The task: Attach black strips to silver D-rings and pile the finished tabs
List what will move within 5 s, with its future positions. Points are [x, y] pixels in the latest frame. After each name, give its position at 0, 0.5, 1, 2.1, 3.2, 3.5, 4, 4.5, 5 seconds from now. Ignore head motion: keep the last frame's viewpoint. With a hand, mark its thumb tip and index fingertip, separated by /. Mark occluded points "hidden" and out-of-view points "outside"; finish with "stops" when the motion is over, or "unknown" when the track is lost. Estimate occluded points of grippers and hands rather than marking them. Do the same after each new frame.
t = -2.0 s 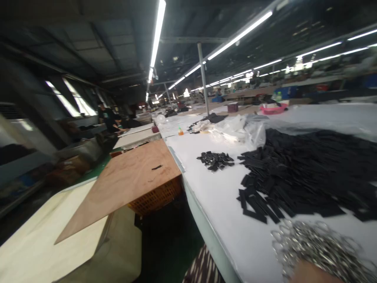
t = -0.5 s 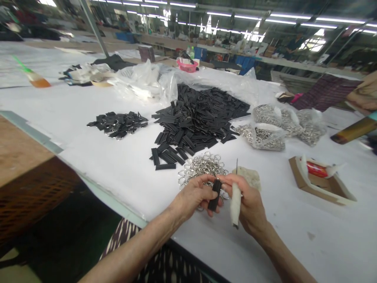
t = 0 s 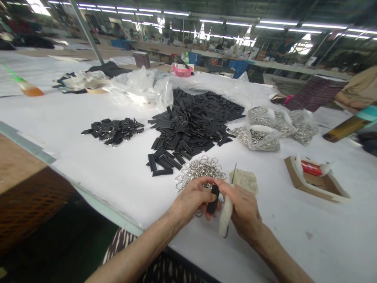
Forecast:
white-handled awl: [226, 215] [234, 215] [221, 226] [233, 204] [231, 205] [237, 202] stops
black strip: [213, 200] [208, 187] [205, 186] [213, 185] [215, 188] [219, 189] [217, 188] stops
silver D-ring: [216, 186] [208, 181] [206, 183] [217, 188] hidden hidden hidden hidden hidden
left hand: [217, 198]/[218, 185] [212, 190]/[213, 180] [210, 192]/[209, 182] [221, 192]/[223, 190] [219, 192]/[223, 198] [221, 194]/[220, 195] [223, 194]/[225, 195] [220, 193]/[224, 196] [221, 194]/[223, 197]
right hand: [221, 192]/[216, 183] [223, 193]/[218, 188] [218, 200]/[209, 198] [221, 190]/[223, 188] [223, 191]/[221, 187] [225, 189]/[227, 187] [223, 188]/[225, 189] stops

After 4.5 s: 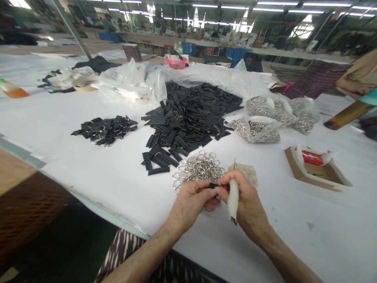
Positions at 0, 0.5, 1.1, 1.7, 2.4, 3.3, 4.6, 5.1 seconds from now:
white-handled awl: [233, 200] [234, 199] [234, 199] [232, 198] [230, 198] [276, 182] [271, 170] [283, 172]
black strip: [213, 186] [213, 186] [212, 186] [210, 186] [210, 183] [210, 183] [222, 183] [224, 184]
silver D-ring: hidden hidden hidden hidden hidden [215, 189] [226, 185] [228, 188]
left hand: [218, 191]/[222, 193] [219, 191]/[221, 195] [219, 189]/[217, 193] [217, 189]/[215, 192] [218, 187]/[215, 192] [216, 183]/[216, 187] [231, 185]/[227, 187] [229, 187]/[230, 188]
right hand: [219, 188]/[222, 186] [219, 188]/[222, 186] [220, 187]/[222, 186] [219, 185]/[221, 185] [218, 186]/[221, 187] [248, 171]/[245, 176] [253, 169]/[257, 176] [252, 170]/[259, 179]

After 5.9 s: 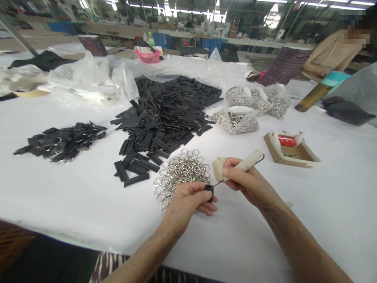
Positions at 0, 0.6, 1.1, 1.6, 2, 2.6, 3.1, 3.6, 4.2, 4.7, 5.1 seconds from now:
white-handled awl: [245, 164] [261, 167] [239, 182] [235, 191] [232, 195] [197, 232] [184, 228] [209, 201] [212, 196] [213, 202] [210, 201]
black strip: [209, 191] [202, 194] [187, 187] [118, 172] [61, 159] hidden hidden hidden hidden hidden hidden
black strip: [121, 171] [121, 171] [121, 171] [121, 171] [121, 171] [121, 173] [154, 198] [168, 211] [186, 210] [186, 202] [185, 217]
silver D-ring: [214, 194] [208, 192] [192, 193] hidden hidden hidden hidden hidden hidden hidden hidden
silver D-ring: hidden hidden hidden hidden hidden hidden hidden [185, 201] [189, 209] [187, 209] [190, 207]
left hand: [216, 193]/[216, 197] [208, 194]/[208, 202] [191, 187]/[195, 194] [123, 174]/[122, 177] [76, 156]/[76, 157] [123, 174]/[124, 178] [155, 202]/[158, 200] [175, 209]/[183, 209] [191, 217]/[196, 224] [192, 213]/[195, 202] [194, 212]/[198, 211]
right hand: [222, 171]/[229, 179] [230, 167]/[235, 170] [216, 175]/[218, 172] [211, 184]/[212, 181] [211, 187]/[210, 179] [186, 214]/[182, 217] [178, 213]/[176, 217] [188, 198]/[192, 196] [192, 200]/[199, 199] stops

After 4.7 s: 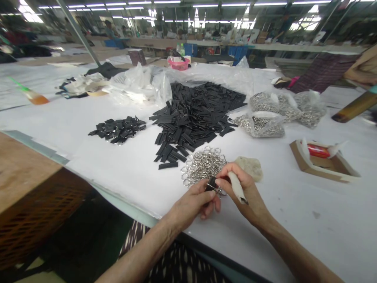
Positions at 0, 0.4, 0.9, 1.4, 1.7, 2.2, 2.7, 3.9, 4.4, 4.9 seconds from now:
white-handled awl: [237, 186] [234, 185] [228, 209] [224, 211] [232, 194] [232, 190] [232, 194] [254, 183] [288, 165] [278, 162]
black strip: [211, 185] [210, 197] [204, 189] [202, 182] [207, 181] [207, 185] [210, 186] [208, 187] [209, 184] [215, 181]
silver D-ring: [214, 188] [216, 188] [204, 185] [205, 187] [212, 185] hidden hidden [214, 194] [216, 191] [220, 187]
left hand: [217, 193]/[218, 186] [218, 193]/[221, 195] [205, 180]/[211, 186] [205, 180]/[208, 184] [211, 185]/[217, 189] [211, 188]/[218, 191] [213, 188]/[218, 196] [213, 188]/[216, 194] [215, 185]/[216, 191] [223, 182]/[221, 186]
right hand: [220, 180]/[223, 181] [218, 182]/[223, 183] [216, 190]/[213, 196] [211, 191]/[211, 198] [214, 187]/[220, 186] [214, 184]/[219, 183] [215, 187]/[218, 185] [230, 176]/[233, 177] [258, 159]/[263, 167] [259, 162]/[261, 166]

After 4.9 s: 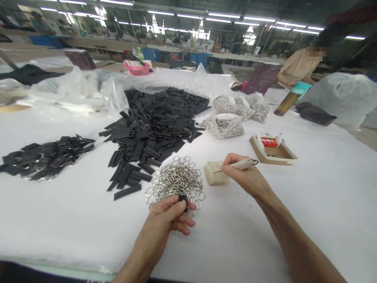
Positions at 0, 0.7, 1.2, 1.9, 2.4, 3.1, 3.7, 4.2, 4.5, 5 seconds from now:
white-handled awl: [239, 165] [237, 165] [240, 174] [230, 178] [236, 171] [235, 183] [229, 187] [210, 206] [195, 225] [200, 217]
black strip: [183, 202] [187, 201] [189, 201] [191, 205] [189, 210] [181, 212] hidden hidden hidden hidden
black strip: [127, 192] [127, 192] [127, 192] [127, 192] [127, 192] [127, 192] [127, 192] [127, 192] [125, 191] [149, 210]
silver D-ring: [189, 208] [193, 206] [195, 205] [197, 207] [196, 208] [188, 217] hidden hidden hidden hidden
left hand: [190, 202]/[191, 205] [192, 201]/[190, 209] [193, 203]/[193, 209] [195, 206]/[195, 213] [193, 209]/[191, 222] [184, 212]/[182, 225] [69, 168]/[58, 160] [132, 197]/[137, 194] [126, 199]/[132, 197] [154, 206]/[160, 208]
right hand: [224, 169]/[227, 172] [222, 169]/[226, 173] [216, 181]/[223, 186] [207, 189]/[213, 191] [214, 177]/[223, 183] [208, 182]/[213, 184] [205, 182]/[205, 176] [194, 200]/[195, 205] [189, 214]/[189, 221] [189, 208]/[192, 214]

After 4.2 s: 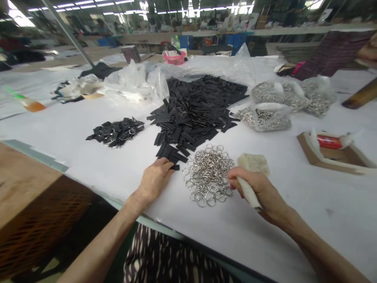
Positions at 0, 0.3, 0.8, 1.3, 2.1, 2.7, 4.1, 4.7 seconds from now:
white-handled awl: [248, 192] [228, 206] [235, 200] [245, 189] [250, 201] [230, 213] [242, 190] [238, 195]
black strip: [174, 167] [168, 165] [190, 183] [219, 198] [214, 189] [209, 184] [215, 187] [217, 188]
silver D-ring: hidden hidden [221, 187] [224, 185] [216, 185] [211, 186] [219, 190] [221, 192]
left hand: [173, 170]/[175, 169] [168, 170]/[172, 170] [193, 180]/[198, 183] [220, 198]/[226, 200] [215, 190]/[212, 177] [213, 189]/[211, 181] [219, 189]/[222, 189] [222, 189]/[224, 191]
right hand: [231, 183]/[231, 188] [222, 195]/[222, 201] [224, 190]/[226, 195] [229, 182]/[230, 184] [232, 186]/[227, 187] [221, 195]/[219, 206] [223, 185]/[229, 183] [225, 190]/[226, 186]

